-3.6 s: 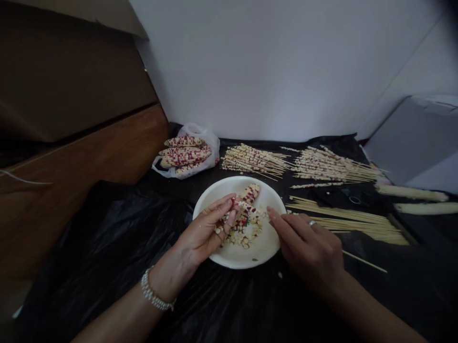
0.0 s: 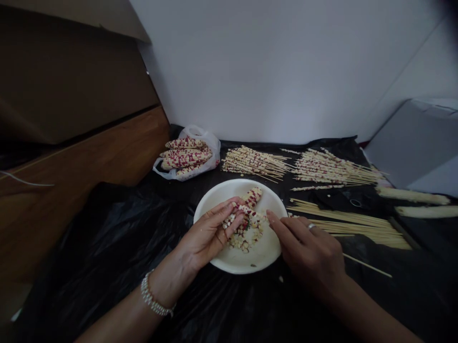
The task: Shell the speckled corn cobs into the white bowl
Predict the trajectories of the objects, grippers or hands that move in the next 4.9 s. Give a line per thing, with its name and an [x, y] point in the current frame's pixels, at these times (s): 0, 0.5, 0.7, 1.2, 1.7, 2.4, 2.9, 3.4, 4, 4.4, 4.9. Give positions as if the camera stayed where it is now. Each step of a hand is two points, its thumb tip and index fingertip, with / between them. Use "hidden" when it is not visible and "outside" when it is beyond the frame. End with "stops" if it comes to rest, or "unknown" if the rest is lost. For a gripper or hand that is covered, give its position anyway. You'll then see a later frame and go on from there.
handful of loose corn kernels: [229, 220] [229, 223] [229, 222] [231, 218] [226, 210] [227, 210] [224, 207] [221, 208] stops
left hand: [232, 208]/[237, 200] [234, 209]/[237, 202] [235, 209]/[238, 201] [231, 202]/[239, 198] [227, 226]/[231, 187] [229, 209]/[233, 194] [232, 214]/[230, 189] [231, 209]/[233, 199] stops

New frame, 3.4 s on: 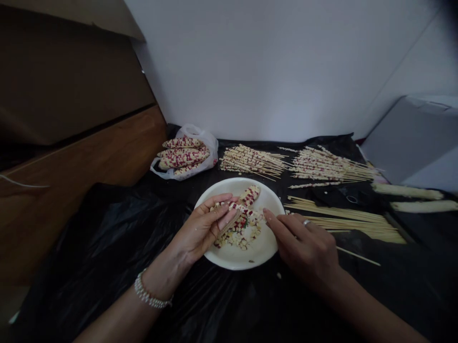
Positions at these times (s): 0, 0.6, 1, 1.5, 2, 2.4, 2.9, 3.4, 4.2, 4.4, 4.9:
handful of loose corn kernels: [218, 207] [217, 208] [216, 208] [216, 208] [228, 216] [220, 213] [210, 206] [212, 208] [210, 207] [210, 207] [209, 204]
left hand: [228, 207]/[230, 197] [227, 206]/[228, 197] [229, 206]/[230, 197] [229, 205]/[231, 198] [230, 201]/[238, 197] [224, 202]/[227, 198] [214, 195]/[218, 191] [209, 190]/[219, 186] [209, 190]/[215, 186] [208, 191]/[215, 187] [207, 190]/[209, 183]
right hand: [276, 226]/[264, 211] [279, 228]/[265, 213] [277, 232]/[265, 213] [279, 231]/[265, 213] [277, 229]/[266, 213] [278, 224]/[270, 205] [278, 226]/[271, 213] [278, 227]/[270, 214] [278, 230]/[269, 215] [278, 230]/[271, 214] [278, 228]/[274, 213]

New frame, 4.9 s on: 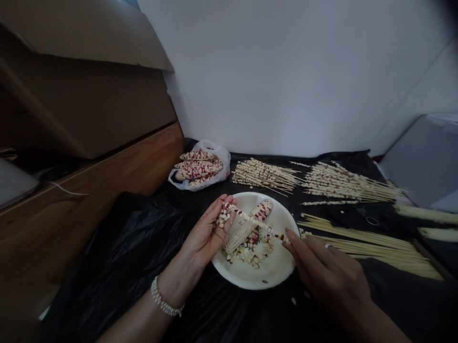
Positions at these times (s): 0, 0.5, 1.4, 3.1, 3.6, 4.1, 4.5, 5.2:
bamboo skewer threaded with kernels: [273, 232] [272, 232] [275, 230] [271, 165] hidden hidden hidden hidden
handful of loose corn kernels: [223, 217] [224, 218] [227, 220] [229, 230] [234, 226] [237, 227] hidden hidden
left hand: [222, 204]/[224, 197] [222, 205]/[224, 200] [224, 207]/[229, 204] [231, 214]/[238, 208] [219, 203]/[244, 204] [217, 200]/[248, 203] [235, 219]/[273, 233] [265, 259]/[277, 250]
right hand: [293, 247]/[289, 232] [293, 248]/[287, 232] [295, 242]/[289, 230] [273, 168]/[274, 163] [275, 172]/[274, 175] [257, 214]/[246, 216] [314, 204]/[307, 205] [334, 228]/[332, 231]

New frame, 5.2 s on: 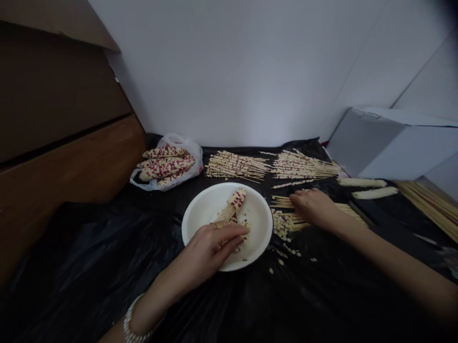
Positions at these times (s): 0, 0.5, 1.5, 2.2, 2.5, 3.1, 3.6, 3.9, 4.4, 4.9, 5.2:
speckled corn cob, partly shelled: [230, 210] [232, 212] [234, 200] [235, 210] [233, 203] [229, 195] [235, 188] [231, 187] stops
left hand: [242, 241]/[252, 232] [229, 225]/[233, 201] [241, 202]/[237, 192] [240, 215]/[242, 197] [241, 201]/[238, 194] [205, 194]/[211, 189] [213, 171]/[231, 179] [224, 180]/[231, 183] [224, 189]/[227, 186] [225, 187]/[229, 187] [228, 194]/[227, 187]
right hand: [298, 205]/[296, 208] [269, 188]/[264, 190] [234, 181]/[233, 184] [239, 196]/[241, 207] [237, 187]/[226, 183] [227, 200]/[226, 183] [234, 193]/[234, 176] [231, 196]/[230, 177] stops

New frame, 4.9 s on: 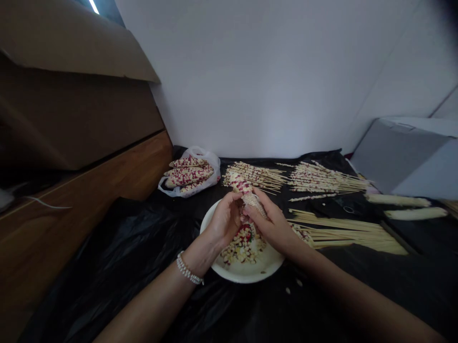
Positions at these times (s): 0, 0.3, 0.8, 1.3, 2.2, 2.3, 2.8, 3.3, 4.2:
left hand: [243, 196]/[247, 197] [246, 203]/[245, 197] [246, 205]/[245, 198] [243, 196]/[244, 200] [243, 197]/[246, 195] [242, 197]/[245, 197] [246, 207]/[245, 198] [246, 196]/[247, 195] [243, 199]/[246, 198]

